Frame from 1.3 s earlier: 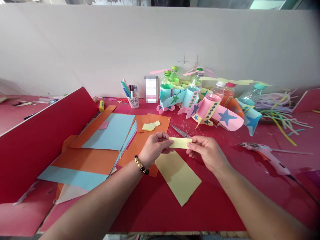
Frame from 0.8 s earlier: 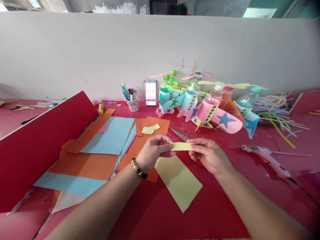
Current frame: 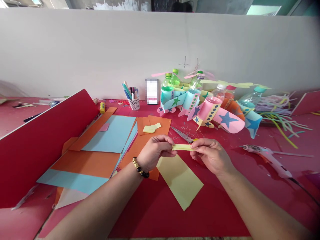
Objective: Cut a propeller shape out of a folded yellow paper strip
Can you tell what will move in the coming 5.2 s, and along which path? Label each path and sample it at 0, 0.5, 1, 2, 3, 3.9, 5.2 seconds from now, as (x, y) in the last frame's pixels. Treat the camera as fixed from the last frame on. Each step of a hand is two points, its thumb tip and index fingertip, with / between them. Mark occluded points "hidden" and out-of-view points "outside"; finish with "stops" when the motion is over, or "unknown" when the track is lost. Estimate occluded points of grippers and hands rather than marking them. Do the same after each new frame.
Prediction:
small yellow paper strip: (182, 147) (182, 147) (182, 148) (181, 154) (183, 155) (185, 155) (154, 127)
red and yellow scissors: (184, 136) (184, 136) (184, 136) (184, 136) (184, 136) (184, 136) (192, 143)
left hand: (174, 147)/(172, 145) (174, 148)/(173, 146) (174, 146)/(173, 147) (182, 155)/(173, 146) (180, 153)/(176, 157) (182, 160)/(176, 160) (161, 131)/(158, 133)
right hand: (195, 148)/(193, 147) (195, 147)/(194, 148) (194, 149)/(192, 149) (183, 153)/(183, 158) (187, 151)/(190, 156) (189, 149)/(192, 154) (200, 152)/(199, 146)

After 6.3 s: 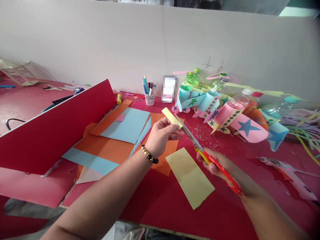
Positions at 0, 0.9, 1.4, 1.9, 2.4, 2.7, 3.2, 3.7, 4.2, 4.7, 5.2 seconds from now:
small yellow paper strip: (172, 118) (174, 119) (177, 117) (180, 116) (181, 116) (181, 116) (181, 116) (172, 124) (172, 121) stops
left hand: (180, 126)/(177, 126) (181, 127)/(178, 127) (179, 123)/(176, 127) (180, 123)/(176, 126) (179, 123)/(175, 125) (179, 123)/(175, 126) (179, 124)/(175, 126) (172, 120)/(169, 123) (170, 120)/(167, 122) (169, 120)/(166, 121) (172, 120)/(171, 123)
right hand: (207, 164)/(198, 159) (209, 162)/(204, 165) (209, 161)/(205, 165) (210, 160)/(205, 165) (210, 161)/(205, 166) (209, 161)/(204, 166) (204, 161)/(205, 165) (203, 165)/(205, 170) (210, 158)/(207, 166) (208, 158)/(206, 167) (204, 158)/(205, 165)

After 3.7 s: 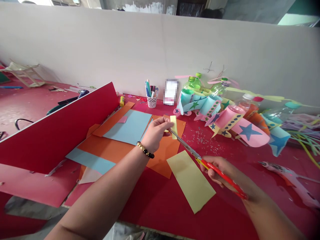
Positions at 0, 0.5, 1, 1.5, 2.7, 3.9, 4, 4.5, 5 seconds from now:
small yellow paper strip: (174, 127) (174, 124) (173, 123) (173, 124) (178, 130) (182, 134) (181, 134) (182, 138) (181, 140)
left hand: (174, 123)/(171, 126) (172, 123)/(169, 124) (171, 123)/(168, 124) (174, 123)/(173, 125) (179, 127)/(178, 130) (183, 131)/(180, 134) (181, 127)/(179, 132) (183, 130)/(179, 136) (184, 132)/(178, 137)
right hand: (204, 168)/(206, 173) (211, 161)/(208, 170) (209, 161)/(207, 170) (205, 161)/(206, 168) (206, 163)/(209, 169) (203, 164)/(209, 168) (203, 164)/(207, 168) (206, 168)/(204, 168) (206, 167)/(208, 169)

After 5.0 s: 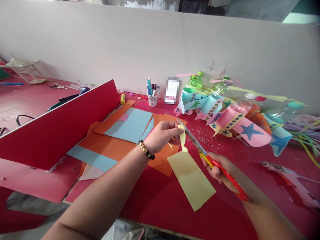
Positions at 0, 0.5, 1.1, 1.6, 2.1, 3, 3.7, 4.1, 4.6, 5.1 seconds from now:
small yellow paper strip: (182, 138) (177, 136) (176, 135) (181, 132) (182, 134) (180, 136) (174, 138) (171, 140) (168, 143) (171, 143)
left hand: (185, 130)/(180, 135) (183, 128)/(180, 132) (182, 128)/(180, 132) (181, 124)/(177, 127) (182, 126)/(178, 129) (182, 128)/(177, 130) (177, 132)/(174, 132) (175, 134)/(171, 133) (174, 138)/(168, 136) (176, 138)/(172, 135)
right hand: (207, 166)/(209, 167) (208, 166)/(214, 168) (208, 165)/(209, 169) (206, 166)/(199, 164) (205, 164)/(205, 170) (209, 165)/(210, 171) (201, 168)/(210, 170) (202, 165)/(210, 172) (206, 171)/(211, 172) (204, 167)/(211, 169)

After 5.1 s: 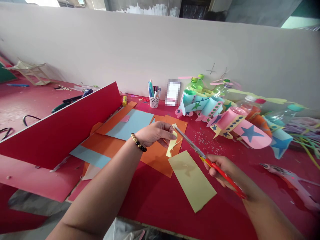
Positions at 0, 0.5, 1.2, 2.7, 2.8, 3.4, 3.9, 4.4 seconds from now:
small yellow paper strip: (171, 144) (180, 136) (186, 140) (201, 144) (199, 147) (198, 151) (206, 141) (206, 140)
red and yellow scissors: (205, 159) (205, 150) (199, 134) stops
left hand: (177, 139)/(173, 136) (185, 139)/(182, 131) (193, 142)/(186, 139) (189, 134)/(180, 137) (190, 136)/(180, 137) (189, 135)/(181, 138) (187, 169)/(185, 156) (170, 131)/(171, 123)
right hand: (204, 168)/(211, 170) (207, 155)/(212, 153) (190, 146)/(190, 151) (209, 151)/(207, 147) (216, 146)/(208, 151) (202, 151)/(201, 154) (208, 142)/(210, 145) (209, 139)/(209, 145)

